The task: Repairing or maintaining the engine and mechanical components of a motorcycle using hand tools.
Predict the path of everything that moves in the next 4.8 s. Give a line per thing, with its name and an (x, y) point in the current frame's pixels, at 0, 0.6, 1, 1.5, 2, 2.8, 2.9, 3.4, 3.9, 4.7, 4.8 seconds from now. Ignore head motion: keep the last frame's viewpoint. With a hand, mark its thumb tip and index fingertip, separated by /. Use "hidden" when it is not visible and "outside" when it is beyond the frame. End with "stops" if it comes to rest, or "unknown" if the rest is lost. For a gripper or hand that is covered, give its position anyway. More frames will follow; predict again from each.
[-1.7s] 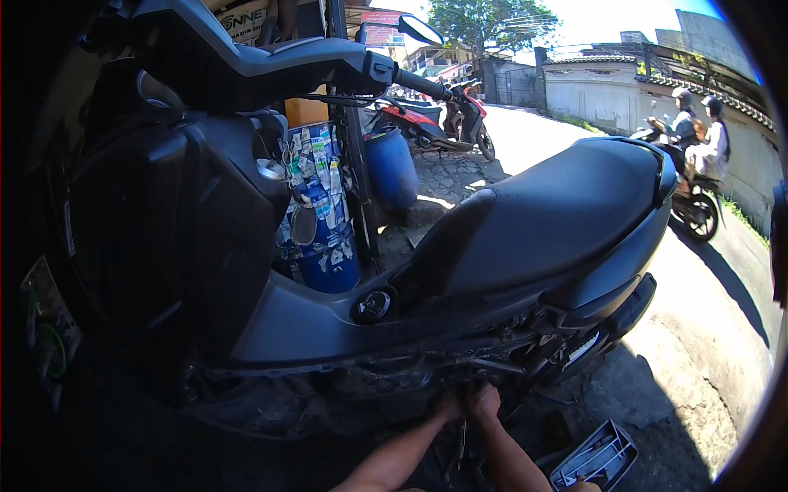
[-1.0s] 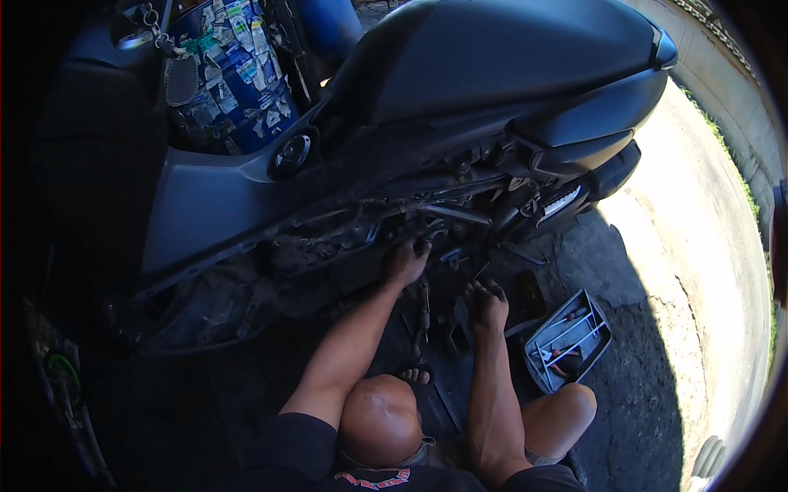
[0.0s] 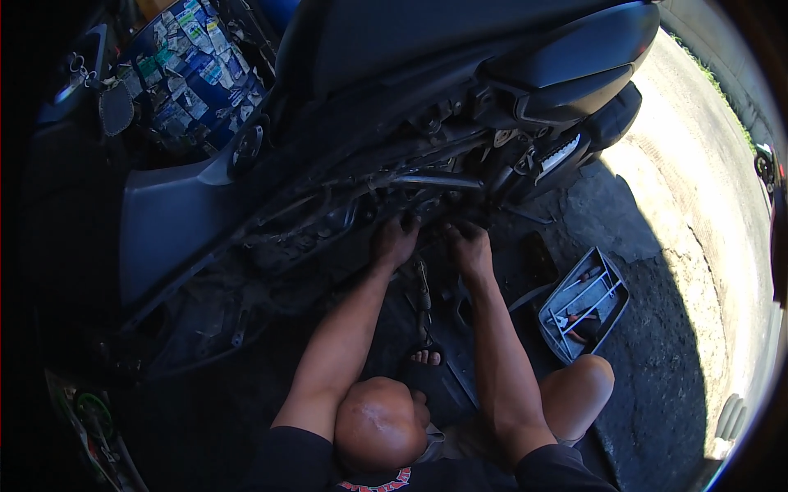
left hand: (416, 217)/(406, 213) (421, 214)/(414, 219) (429, 213)/(418, 219) (427, 217)/(414, 220) (427, 215)/(416, 218) (427, 215)/(422, 215) (426, 215)/(420, 216) (427, 216)/(418, 214) stops
right hand: (450, 227)/(445, 228) (436, 213)/(446, 212) (441, 204)/(447, 204) (427, 213)/(439, 206) (434, 209)/(448, 206) (426, 211)/(447, 207) (428, 210)/(447, 206) (433, 211)/(447, 207) stops

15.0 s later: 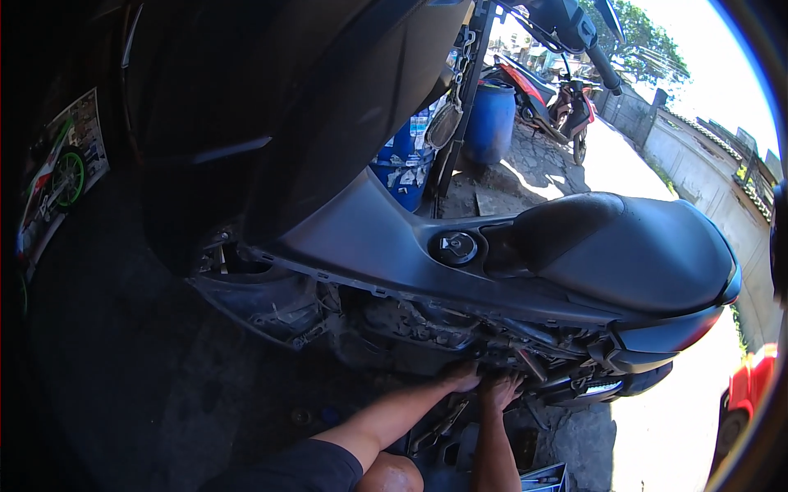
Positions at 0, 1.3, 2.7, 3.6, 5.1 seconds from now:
left hand: (484, 370)/(479, 359) (484, 371)/(475, 357) (470, 368)/(465, 360) stops

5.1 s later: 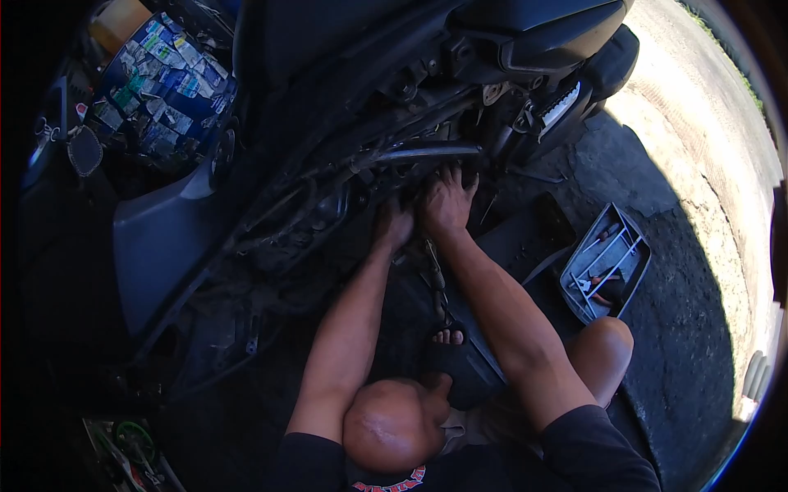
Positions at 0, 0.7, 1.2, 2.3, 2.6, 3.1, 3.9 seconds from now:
left hand: (411, 195)/(406, 187) (412, 196)/(407, 185) (410, 196)/(408, 185) (416, 196)/(406, 186) (418, 200)/(411, 195) (414, 197)/(415, 185) (430, 188)/(422, 185)
right hand: (427, 185)/(434, 170) (425, 187)/(434, 168) (430, 185)/(434, 167) (406, 181)/(418, 176) (423, 178)/(431, 168) (436, 163)/(440, 152) (452, 160)/(450, 149)

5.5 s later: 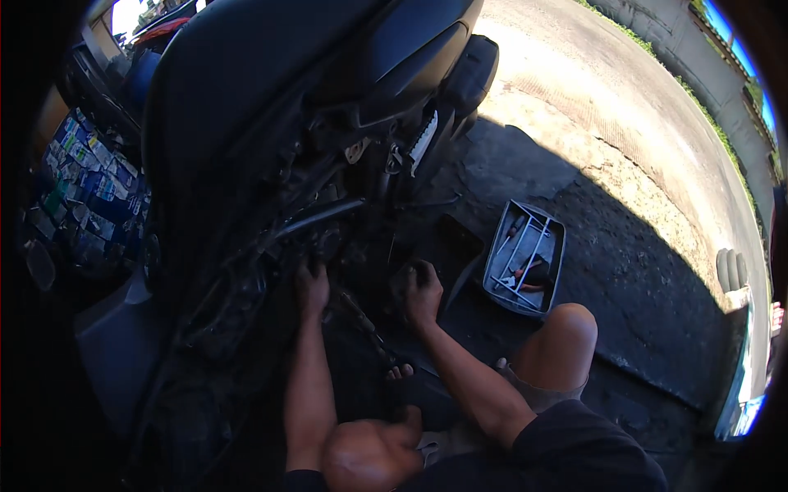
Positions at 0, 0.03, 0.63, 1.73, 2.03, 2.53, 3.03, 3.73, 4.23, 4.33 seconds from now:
long screwdriver with dark handle: (524, 276) (524, 276) (524, 276) (519, 258) (459, 256) (384, 260) (384, 253) stops
left hand: (318, 259)/(309, 250) (320, 260)/(311, 251) (312, 272)/(303, 262) (327, 266)/(324, 266) (334, 272)/(335, 264) (336, 232)/(347, 224) (346, 222)/(353, 219) (347, 215)/(358, 216) stops
right hand: (403, 264)/(408, 257) (414, 269)/(419, 262) (537, 258)/(539, 259) (520, 260)/(526, 254) (475, 257)/(473, 249) (409, 266)/(405, 257) (411, 254)/(409, 245) (410, 248)/(407, 239) (406, 258)/(404, 252) (408, 252)/(407, 247)

